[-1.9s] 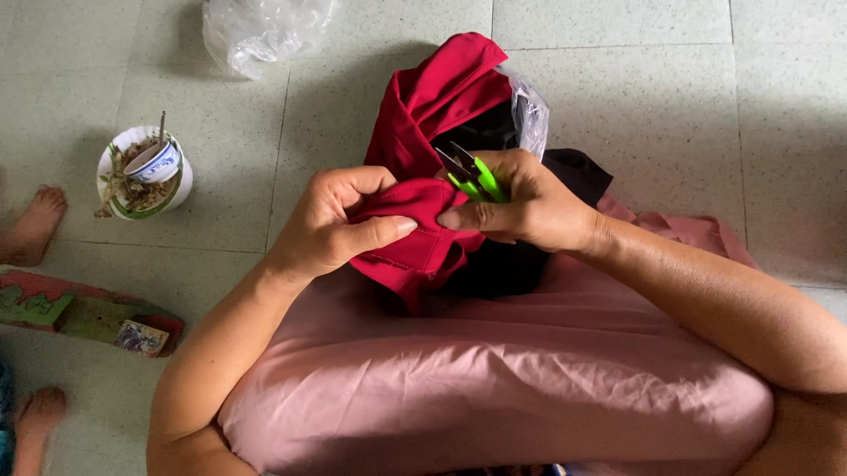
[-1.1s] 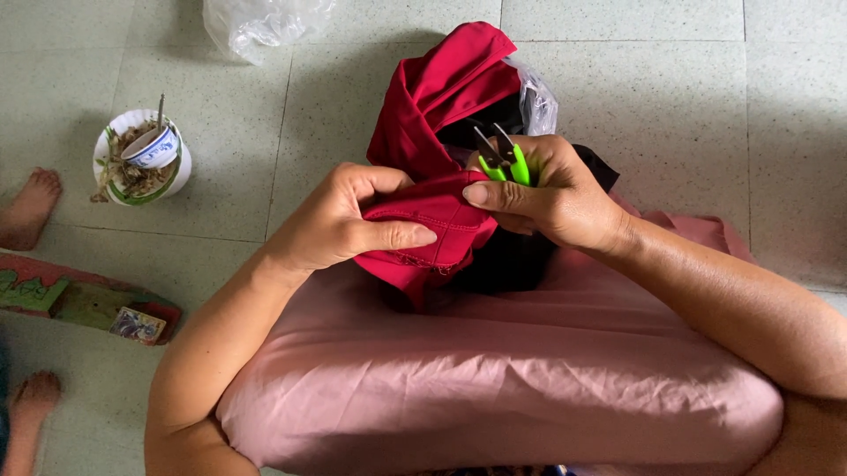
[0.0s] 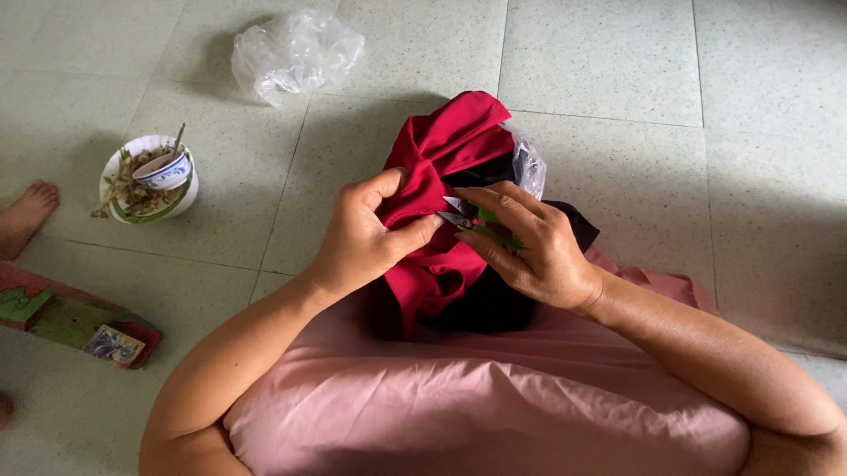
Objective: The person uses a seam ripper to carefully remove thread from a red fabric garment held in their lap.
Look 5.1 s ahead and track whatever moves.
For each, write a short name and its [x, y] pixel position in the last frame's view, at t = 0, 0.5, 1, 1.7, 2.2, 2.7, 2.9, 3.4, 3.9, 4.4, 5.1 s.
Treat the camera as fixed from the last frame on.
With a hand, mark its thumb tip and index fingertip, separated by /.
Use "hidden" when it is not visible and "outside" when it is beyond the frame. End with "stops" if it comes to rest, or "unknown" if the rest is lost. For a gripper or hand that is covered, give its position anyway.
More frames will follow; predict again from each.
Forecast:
red fabric garment: [426, 201] [426, 199] [438, 232] [435, 231] [429, 227] [427, 229] [428, 231] [439, 231] [438, 228] stops
green-handled thread snips: [479, 219] [479, 212] [462, 203] [458, 195] [472, 205] [474, 208] [476, 210] [463, 204] [474, 187] [475, 202] [458, 195]
left hand: [439, 218]/[423, 219] [438, 211]/[416, 216] [446, 188]/[440, 177] [440, 185]/[436, 173] [435, 200]/[426, 187] [436, 205]/[426, 200] [443, 205]/[433, 200] [447, 195]/[439, 188] [443, 192]/[435, 182] [447, 192]/[434, 186] [446, 186]/[438, 177]
right hand: [463, 231]/[455, 191] [458, 224]/[450, 181] [454, 206]/[437, 167] [450, 198]/[431, 159] [439, 213]/[436, 168] [452, 218]/[448, 182] [451, 217]/[447, 181] [455, 206]/[437, 172] [453, 203]/[432, 169] [453, 207]/[442, 171] [450, 194]/[432, 161]

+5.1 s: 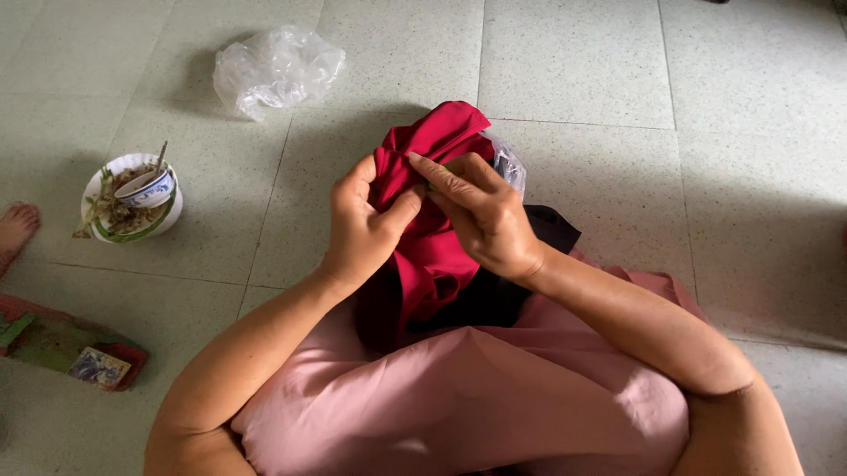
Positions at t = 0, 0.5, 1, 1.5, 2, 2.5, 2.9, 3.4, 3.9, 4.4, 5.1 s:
green-handled thread snips: [442, 192] [455, 193] [443, 191] [461, 197] [443, 191] [447, 200] [458, 194] [452, 200] [442, 187] [469, 204] [466, 214]
left hand: [430, 183]/[422, 175] [431, 185]/[419, 184] [433, 189]/[425, 179] [425, 188]/[418, 182] [429, 183]/[425, 185] [428, 192]/[420, 183] [425, 190]/[415, 183] [431, 196]/[421, 187] [426, 176]/[422, 170] [394, 175]/[396, 206] [409, 184]/[397, 230]
right hand: [435, 191]/[416, 160] [438, 202]/[425, 168] [438, 192]/[422, 161] [437, 202]/[428, 164] [433, 196]/[419, 163] [436, 205]/[423, 179] [432, 201]/[423, 158] [436, 204]/[421, 170] [441, 189]/[417, 159] [445, 218]/[445, 186] [445, 221]/[445, 200]

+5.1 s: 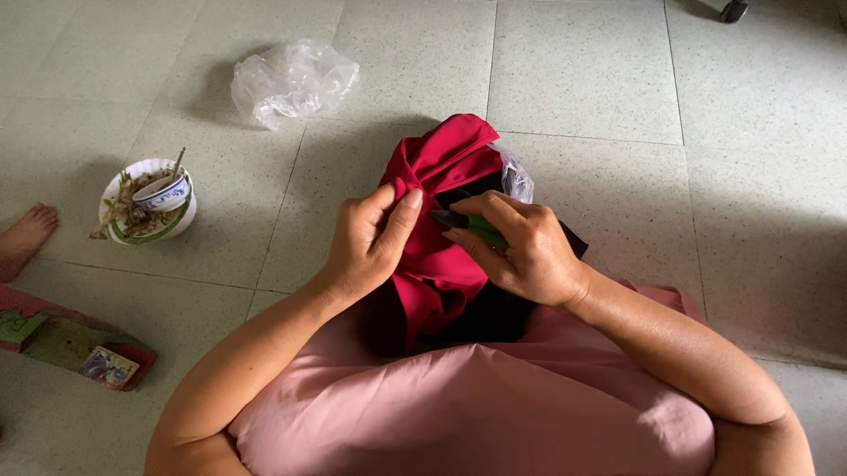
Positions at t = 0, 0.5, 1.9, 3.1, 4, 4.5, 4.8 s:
green-handled thread snips: [471, 225] [469, 232] [474, 205] [468, 222] [467, 196] [456, 196] [472, 199]
left hand: [416, 194]/[404, 239] [422, 201]/[406, 243] [429, 210]/[425, 207] [439, 211]/[431, 206] [442, 186]/[440, 179] [447, 193]/[444, 188] [441, 188]/[435, 183]
right hand: [450, 231]/[451, 210] [449, 235]/[453, 218] [456, 215]/[459, 187] [457, 221]/[435, 193] [448, 198]/[436, 166] [450, 196]/[437, 168] [452, 208]/[447, 172]

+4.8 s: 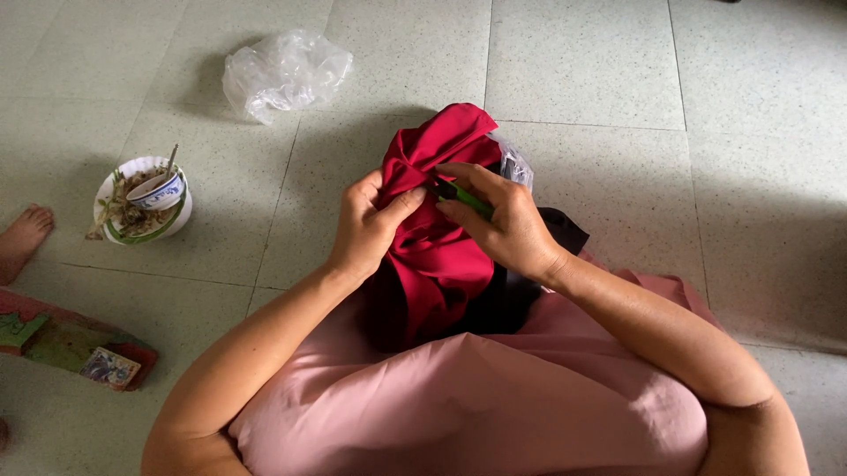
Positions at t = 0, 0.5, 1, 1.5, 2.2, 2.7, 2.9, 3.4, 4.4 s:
left hand: [432, 186]/[425, 181] [440, 199]/[433, 191] [426, 192]/[418, 190] [441, 195]/[434, 189] [429, 198]/[422, 193] [437, 198]/[430, 193] [430, 200]/[422, 195] [428, 217]/[427, 211] [436, 205]/[425, 195]
right hand: [443, 207]/[437, 170] [446, 189]/[430, 167] [442, 201]/[432, 166] [443, 193]/[426, 167] [438, 202]/[421, 175] [439, 205]/[431, 159] [444, 207]/[437, 177] [445, 196]/[430, 176] [436, 212]/[418, 175]

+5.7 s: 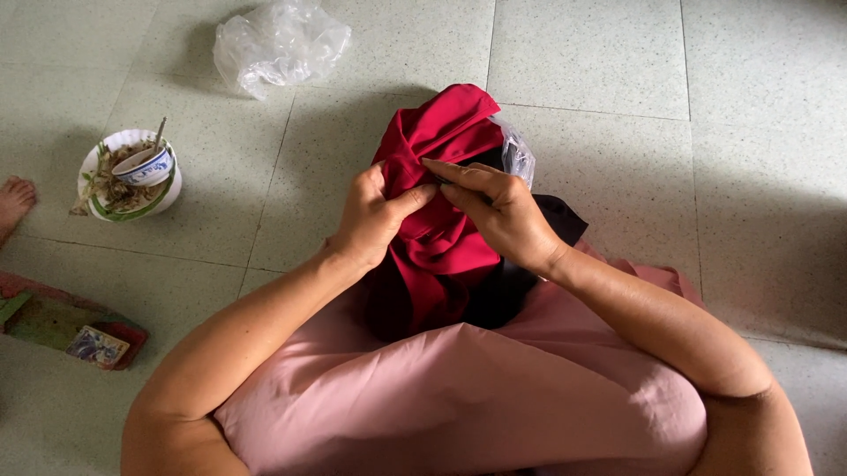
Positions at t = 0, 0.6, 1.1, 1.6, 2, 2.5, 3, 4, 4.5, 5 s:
green-handled thread snips: [466, 189] [483, 183] [486, 217] [515, 180] [498, 180] [459, 188] [459, 190] [468, 188] stops
left hand: [447, 187]/[433, 175] [427, 198]/[418, 185] [439, 266]/[443, 257] [433, 227]/[430, 209] [434, 197]/[419, 176] [437, 186]/[424, 168] [452, 176]/[440, 158] [452, 181]/[440, 159] [448, 181]/[438, 165] [449, 188]/[439, 171]
right hand: [444, 190]/[427, 168] [462, 208]/[453, 158] [467, 245]/[459, 234] [480, 187]/[483, 177] [474, 182]/[474, 145] [443, 202]/[441, 160] [453, 191]/[436, 155] [443, 189]/[430, 161] stops

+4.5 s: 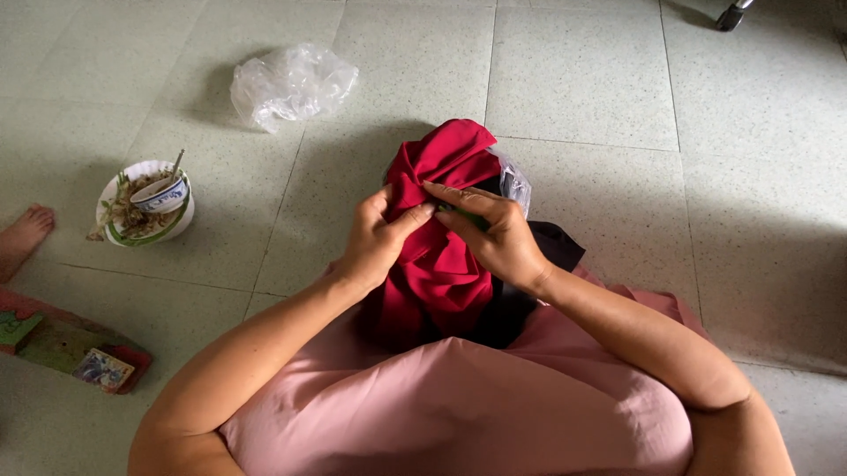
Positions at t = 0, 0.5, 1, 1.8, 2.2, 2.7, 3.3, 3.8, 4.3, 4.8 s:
green-handled thread snips: [461, 214] [462, 218] [468, 225] [470, 223] [466, 229] [494, 218] [498, 217] [496, 287] [465, 307] [485, 226]
left hand: [444, 206]/[436, 191] [447, 213]/[437, 197] [430, 202]/[424, 204] [415, 208]/[411, 227] [438, 251]/[422, 266] [441, 273]/[440, 255] [441, 265]/[438, 263] [432, 242]/[423, 257] [432, 248]/[415, 261] [439, 276]/[425, 280]
right hand: [436, 216]/[426, 190] [438, 214]/[425, 188] [447, 237]/[445, 210] [451, 234]/[451, 213] [457, 248]/[431, 224] [457, 238]/[462, 235] [463, 238]/[471, 238] [481, 279]/[458, 246] [469, 288]/[436, 265] [454, 234]/[428, 225]

